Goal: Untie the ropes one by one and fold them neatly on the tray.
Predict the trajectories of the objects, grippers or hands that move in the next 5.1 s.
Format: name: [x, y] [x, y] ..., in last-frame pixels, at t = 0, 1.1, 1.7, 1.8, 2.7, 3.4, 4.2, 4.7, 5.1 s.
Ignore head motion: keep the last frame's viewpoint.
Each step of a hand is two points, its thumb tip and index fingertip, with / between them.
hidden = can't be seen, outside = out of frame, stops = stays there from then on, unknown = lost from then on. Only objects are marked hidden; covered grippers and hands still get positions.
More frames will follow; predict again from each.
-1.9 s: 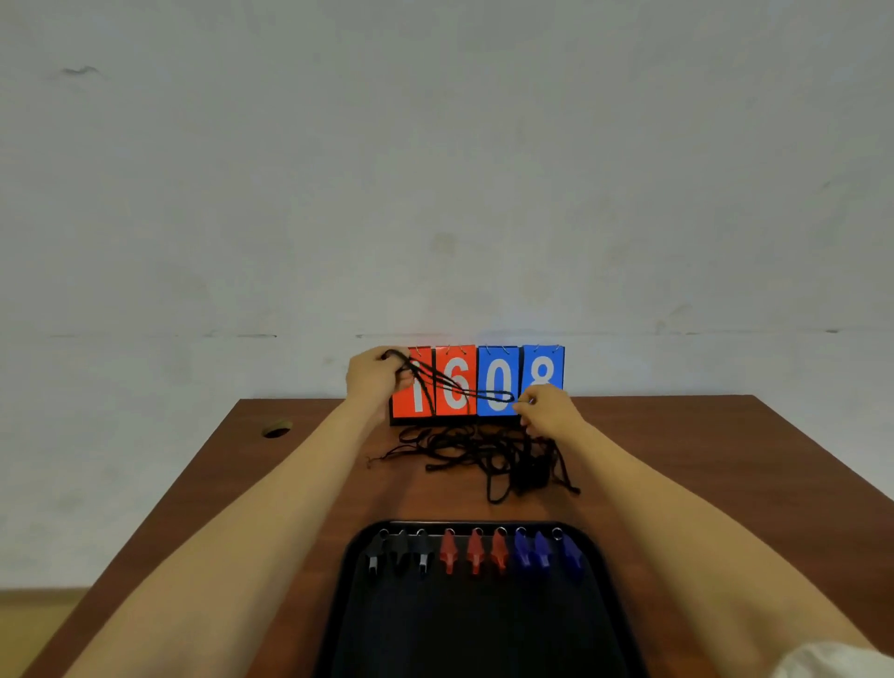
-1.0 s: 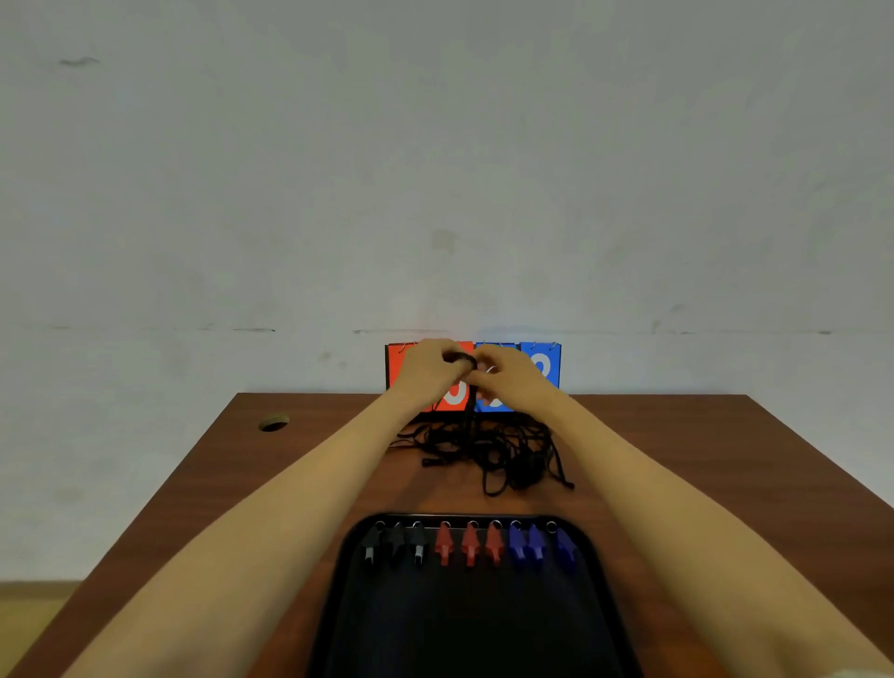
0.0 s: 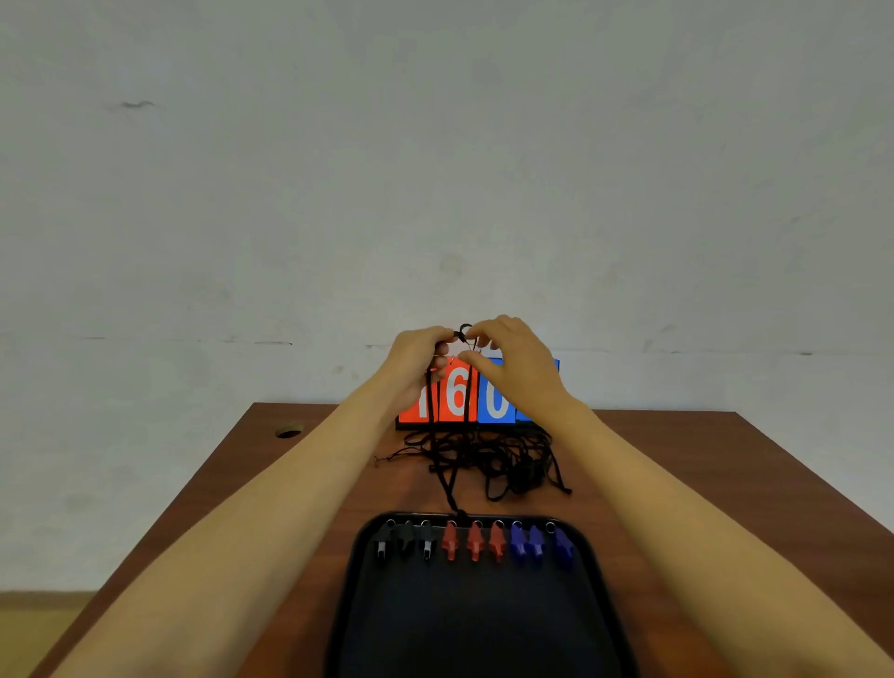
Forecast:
black rope: [450, 412] [469, 391] [464, 573] [462, 592] [462, 630] stops
black rope: hidden hidden hidden hidden hidden hidden [537, 456] [540, 414] [520, 330]
left hand: [451, 335]/[459, 341] [398, 396]/[406, 413] [372, 563]/[361, 577] [366, 581]/[365, 589] [403, 621]/[407, 603] [498, 552]/[496, 541] [509, 484]/[516, 470] [516, 444]/[505, 418] [523, 331]/[523, 335]
right hand: [463, 349]/[469, 335] [592, 373]/[582, 375] [605, 572]/[608, 586] [610, 584]/[617, 604] [582, 627]/[569, 603] [546, 539]/[540, 527] [564, 477]/[558, 471] [553, 387]/[544, 386] [556, 308]/[537, 293]

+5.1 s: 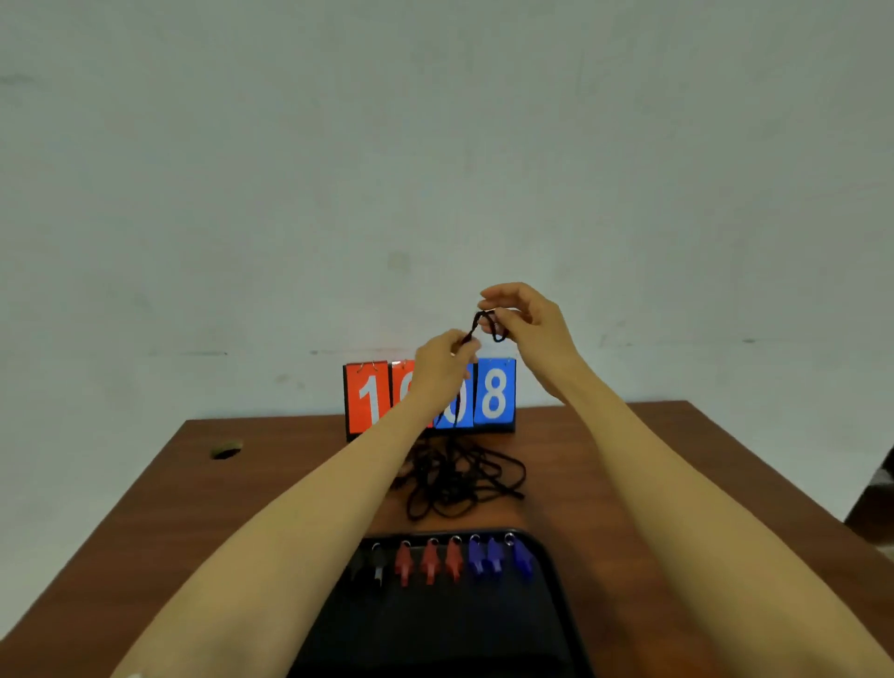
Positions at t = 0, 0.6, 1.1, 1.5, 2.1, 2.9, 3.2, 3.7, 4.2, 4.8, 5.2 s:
black rope: [468, 337] [431, 334] [389, 360] [405, 382] [393, 363] [393, 372] [383, 378] [406, 415] [411, 581] [434, 662] [428, 658]
tangled bunch of black ropes: [454, 475] [441, 489] [442, 478] [452, 473] [451, 467] [452, 481] stops
left hand: [471, 337]/[472, 341] [411, 322]/[423, 322] [343, 336]/[359, 329] [360, 401]/[373, 388] [380, 359]/[386, 369] [394, 371]/[393, 391] [346, 398]/[341, 396] [303, 443]/[311, 460] [293, 585]/[301, 588] [305, 635]/[303, 646] [312, 634]/[313, 639]
right hand: [504, 313]/[483, 298] [451, 390]/[470, 339] [441, 410]/[444, 418] [434, 374]/[428, 373] [436, 366]/[437, 371] [417, 377]/[414, 381] [467, 341]/[458, 344] [541, 384]/[528, 389] [577, 570]/[567, 582] [582, 630]/[584, 648] [576, 630]/[562, 626]

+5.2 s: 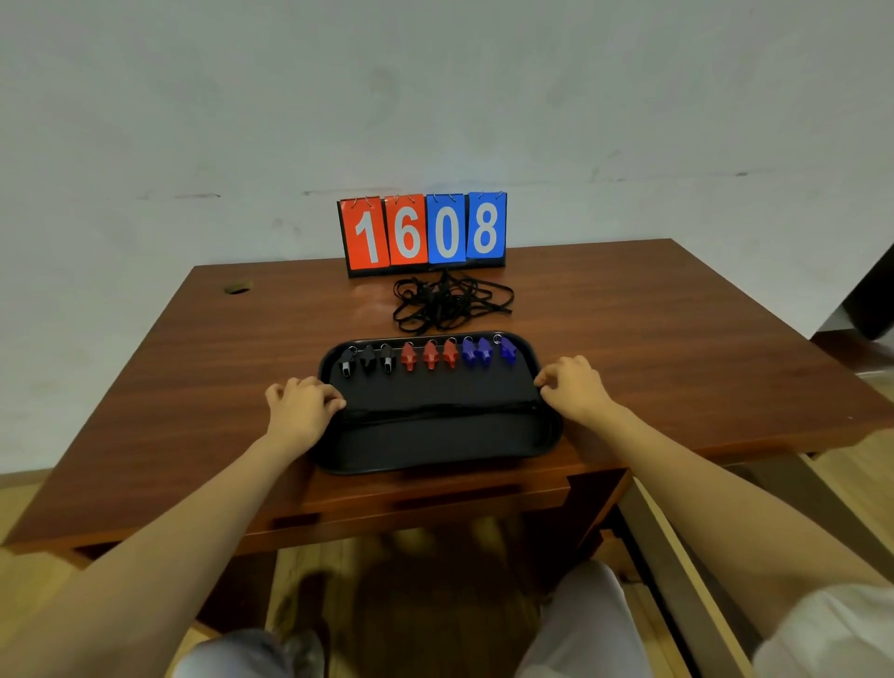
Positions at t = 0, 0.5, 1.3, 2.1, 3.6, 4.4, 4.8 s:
black rope: hidden hidden hidden [414, 311] [405, 204] [421, 186] [417, 193]
tangled bunch of black ropes: [447, 301] [447, 301] [447, 301] [450, 292] [453, 279] [458, 290] [458, 290]
left hand: [339, 393]/[341, 400] [346, 416]/[350, 413] [409, 392]/[403, 377] [408, 316]/[403, 315] [408, 169]/[405, 174] [421, 166]/[421, 165] [411, 162]/[414, 170]
right hand: [547, 384]/[537, 386] [537, 400]/[527, 399] [488, 384]/[480, 361] [425, 319]/[430, 310] [460, 167]/[454, 173] [439, 163]/[425, 160] [425, 161]/[427, 168]

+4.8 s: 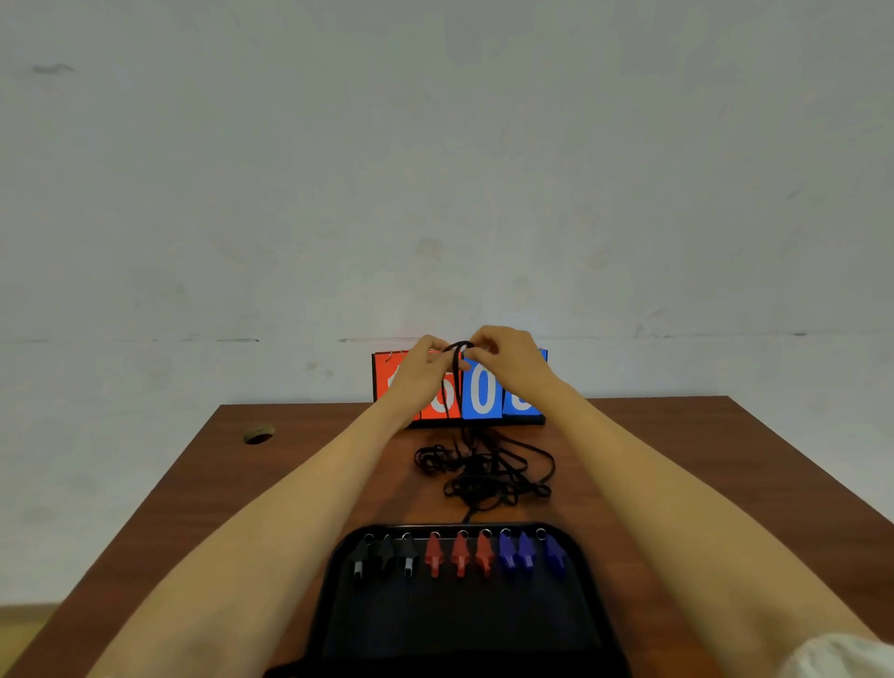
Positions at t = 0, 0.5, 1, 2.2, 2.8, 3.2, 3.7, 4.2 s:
black rope: hidden hidden hidden [498, 336] [490, 413] [486, 356] [493, 354] [513, 390]
black rope: [457, 377] [443, 328] [440, 328] [419, 342] [415, 385] [443, 456] [432, 404] [400, 469]
left hand: [453, 347]/[456, 354] [420, 344]/[422, 361] [424, 318]/[426, 309] [425, 298]/[440, 305] [412, 365]/[424, 362] [488, 420]/[470, 385] [438, 334]/[440, 334] [465, 393]/[447, 367]
right hand: [468, 345]/[470, 350] [561, 252]/[551, 254] [521, 316]/[496, 318] [519, 349]/[511, 366] [536, 392]/[535, 413] [500, 332]/[493, 345] [533, 365]/[530, 380] [540, 375]/[541, 392]

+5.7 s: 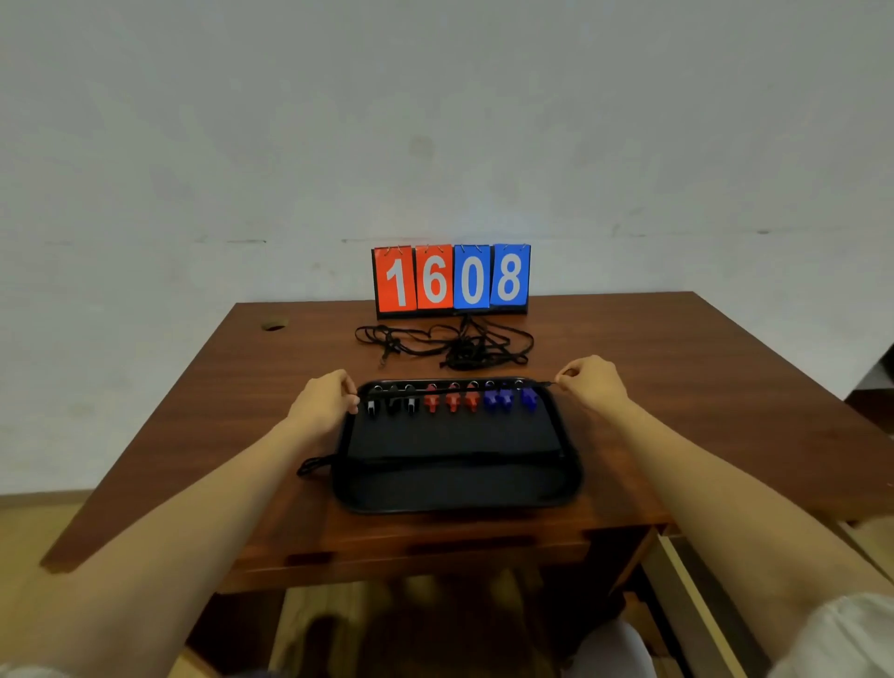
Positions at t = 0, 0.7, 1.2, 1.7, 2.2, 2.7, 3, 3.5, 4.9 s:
black rope: [441, 390] [456, 449] [459, 449] [456, 451] [448, 452] stops
black rope: [394, 337] [394, 337] [394, 337] [394, 337] [394, 337] [394, 337] [394, 337] [390, 333] [442, 196]
left hand: [351, 397]/[352, 400] [357, 432]/[358, 437] [365, 440]/[363, 441] [378, 459]/[381, 447] [411, 454]/[409, 428] [390, 354]/[394, 350] [367, 351]/[378, 341] [372, 346]/[374, 341] [370, 200]/[371, 207]
right hand: [564, 382]/[556, 390] [574, 440]/[574, 446] [574, 435]/[570, 426] [546, 452]/[533, 440] [522, 448]/[512, 421] [436, 353]/[429, 340] [395, 350]/[387, 350] [412, 347]/[409, 346] [550, 186]/[540, 185]

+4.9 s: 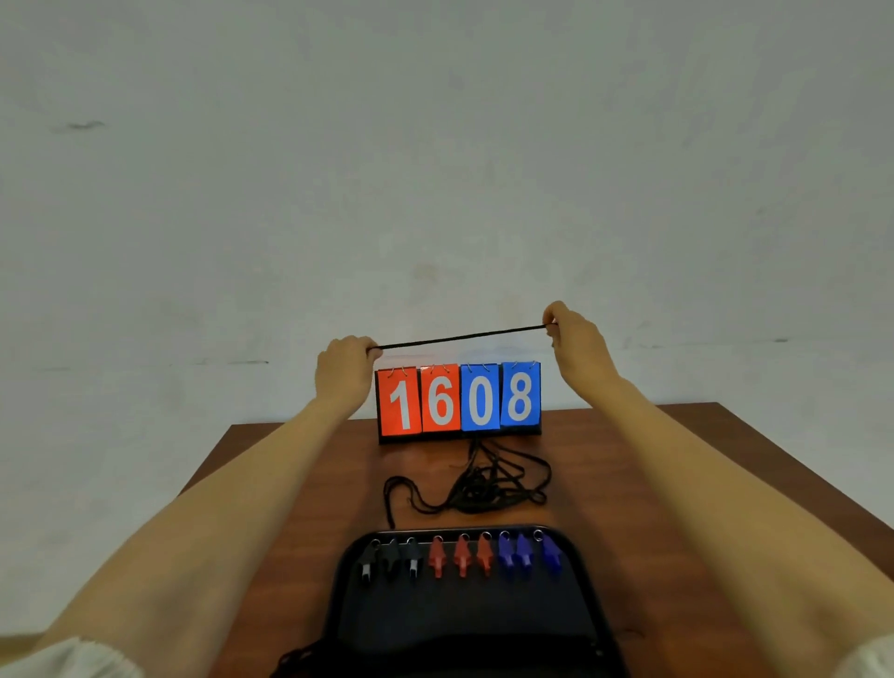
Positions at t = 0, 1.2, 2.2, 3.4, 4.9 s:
black rope: [447, 338] [447, 562] [466, 634] stops
tangled bunch of black ropes: [489, 481] [489, 481] [489, 481] [489, 481] [472, 472]
left hand: [372, 343]/[373, 347] [333, 571]/[336, 584] [335, 632]/[341, 636] [412, 639]/[410, 599] [405, 457]/[405, 461]
right hand: [561, 329]/[550, 326] [601, 540]/[595, 548] [622, 630]/[616, 633] [550, 622]/[538, 586] [470, 464]/[460, 457]

